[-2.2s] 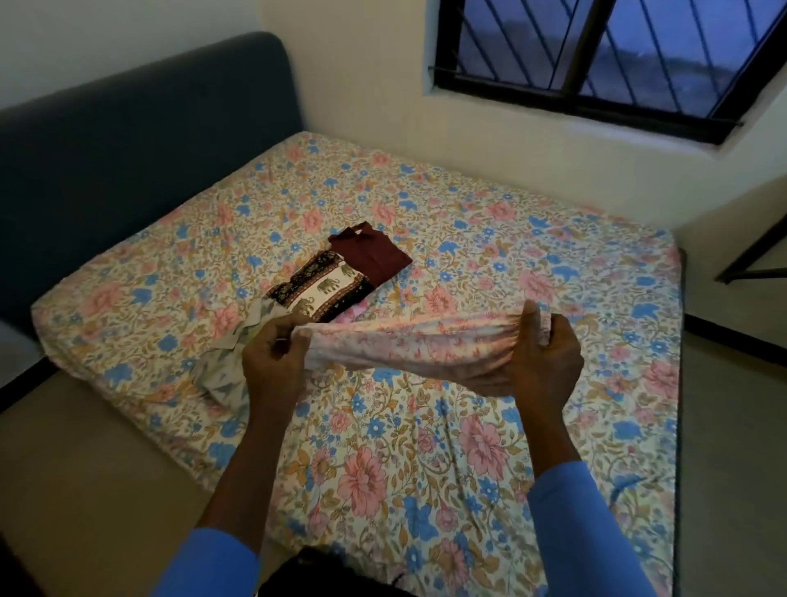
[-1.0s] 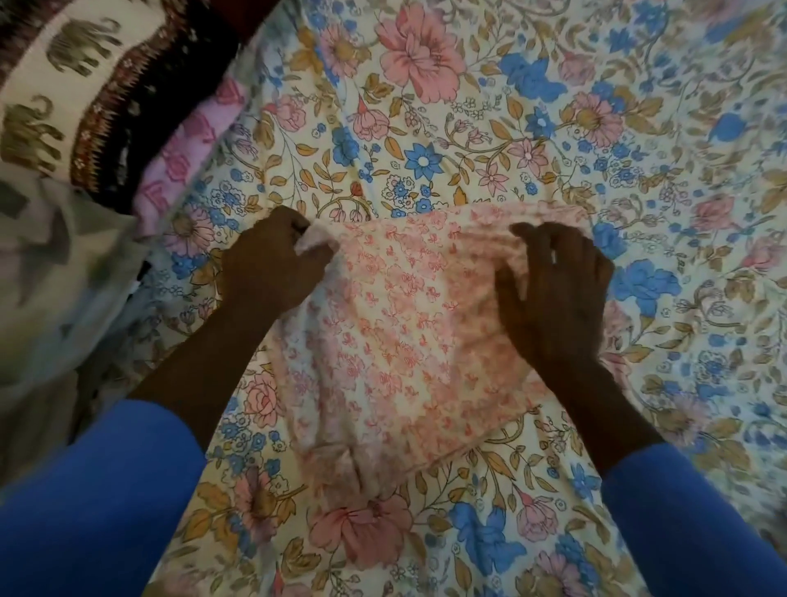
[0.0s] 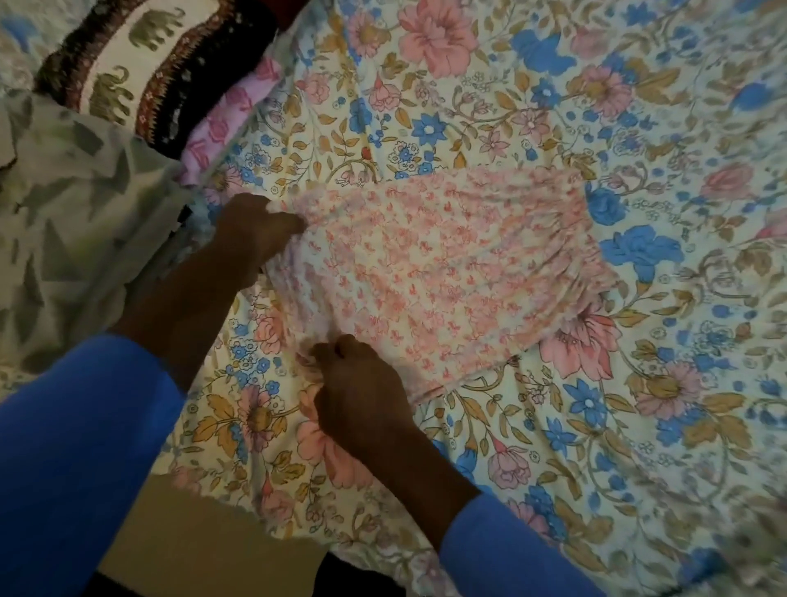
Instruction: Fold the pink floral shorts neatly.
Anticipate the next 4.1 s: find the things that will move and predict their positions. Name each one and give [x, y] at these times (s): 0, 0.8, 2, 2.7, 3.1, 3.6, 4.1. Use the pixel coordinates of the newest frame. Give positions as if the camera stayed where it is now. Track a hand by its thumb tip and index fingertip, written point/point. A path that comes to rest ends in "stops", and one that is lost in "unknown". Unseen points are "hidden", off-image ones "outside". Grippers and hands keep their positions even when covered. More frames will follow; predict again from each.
pink floral shorts: [437, 277] [517, 275] outside [15, 63] [126, 29] [138, 27] [138, 27]
left hand: [310, 219]/[293, 217] [563, 212]/[549, 220] outside outside [85, 64]/[45, 36] outside unknown
right hand: [328, 384]/[323, 343] [572, 270]/[596, 248] outside outside [101, 72]/[125, 10] outside unknown

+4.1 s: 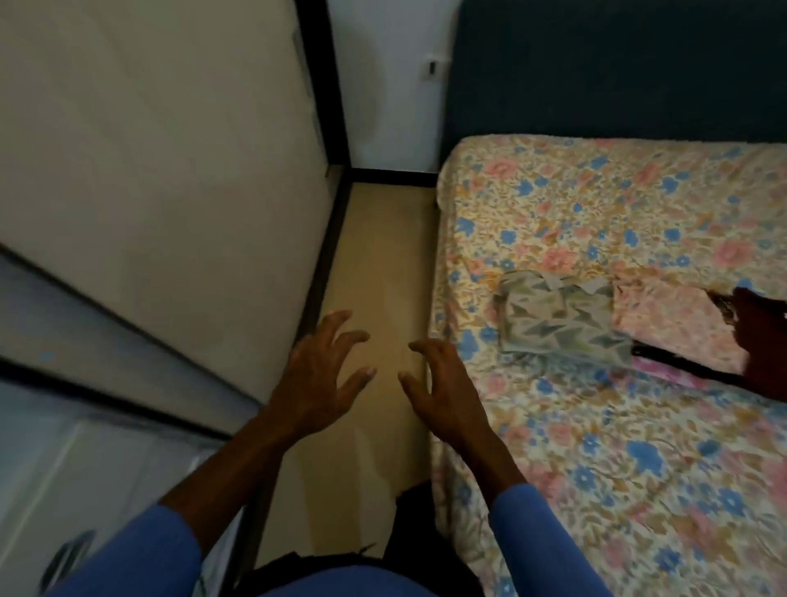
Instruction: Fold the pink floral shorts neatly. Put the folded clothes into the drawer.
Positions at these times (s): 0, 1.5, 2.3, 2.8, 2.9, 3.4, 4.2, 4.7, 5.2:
grey geometric-print shirt bundle: [559, 318] [559, 318] [559, 318] [559, 318] [559, 318] [559, 318] [559, 318] [559, 318] [559, 299]
white drawer with metal handle: [80, 542] outside outside outside outside outside outside stops
left hand: [369, 373]/[362, 340] outside outside outside outside outside [494, 444]/[470, 413] [521, 304]/[502, 309] [566, 301]/[544, 303]
right hand: [396, 379]/[405, 352] [68, 550]/[45, 581] outside/[12, 551] outside outside outside [542, 458]/[553, 433] [545, 322]/[568, 304] [560, 315]/[568, 307]

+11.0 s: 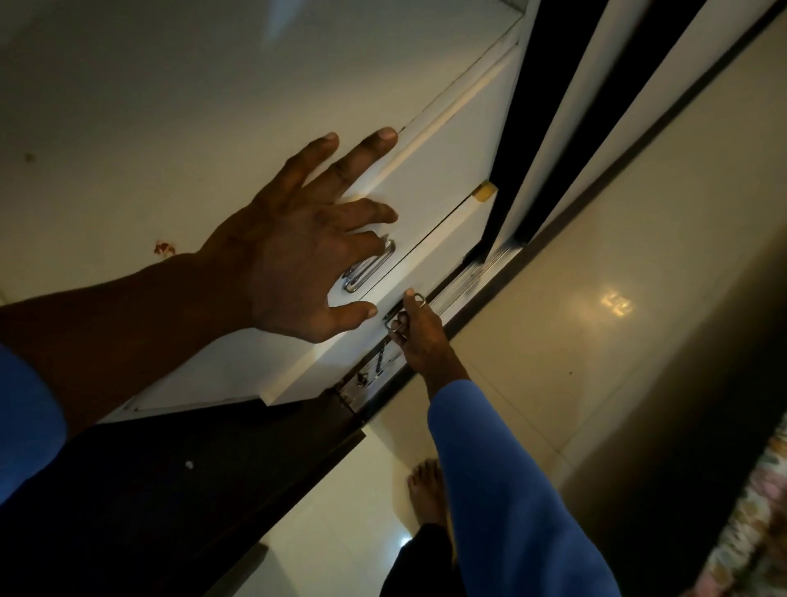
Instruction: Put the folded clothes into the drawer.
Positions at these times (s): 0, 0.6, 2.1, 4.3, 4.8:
white drawer with metal handle: [396, 308] [441, 352] hidden hidden hidden
left hand: [371, 309]/[371, 241] [419, 306]/[395, 263] outside unknown
right hand: [401, 294]/[395, 305] [455, 353]/[481, 318] outside unknown

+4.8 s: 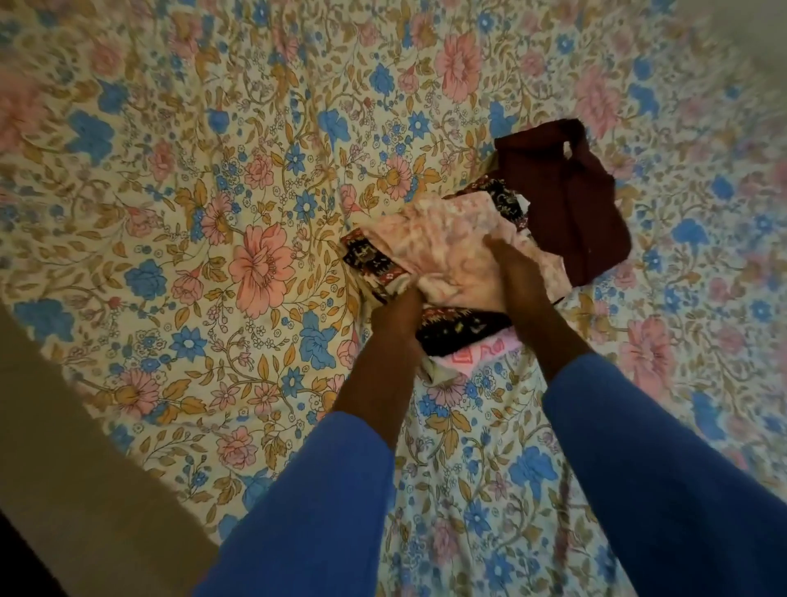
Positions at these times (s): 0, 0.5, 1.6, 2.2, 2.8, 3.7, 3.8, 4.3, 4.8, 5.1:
pink floral shorts: [461, 252] [381, 427] hidden outside outside outside outside hidden hidden hidden
elephant-print and pink clothes stack: [455, 326] [401, 545] hidden outside outside outside outside hidden hidden hidden
left hand: [435, 278]/[421, 298] [322, 458]/[346, 472] unknown
right hand: [493, 246]/[485, 251] [541, 410]/[480, 389] unknown

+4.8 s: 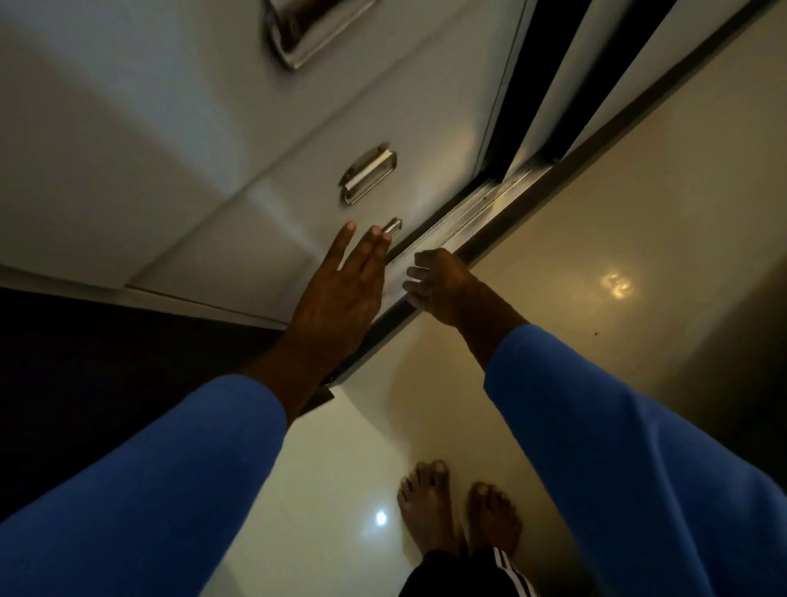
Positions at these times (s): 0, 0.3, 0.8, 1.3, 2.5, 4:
white drawer with metal handle: [391, 228] [384, 237] [394, 240] [416, 258] outside hidden
left hand: [371, 316]/[385, 248] [352, 296]/[367, 241] [376, 293]/[384, 233] [416, 331]/[388, 272] unknown
right hand: [413, 251]/[409, 257] [395, 220]/[386, 227] [410, 216]/[390, 225] [438, 304]/[447, 245] outside unknown

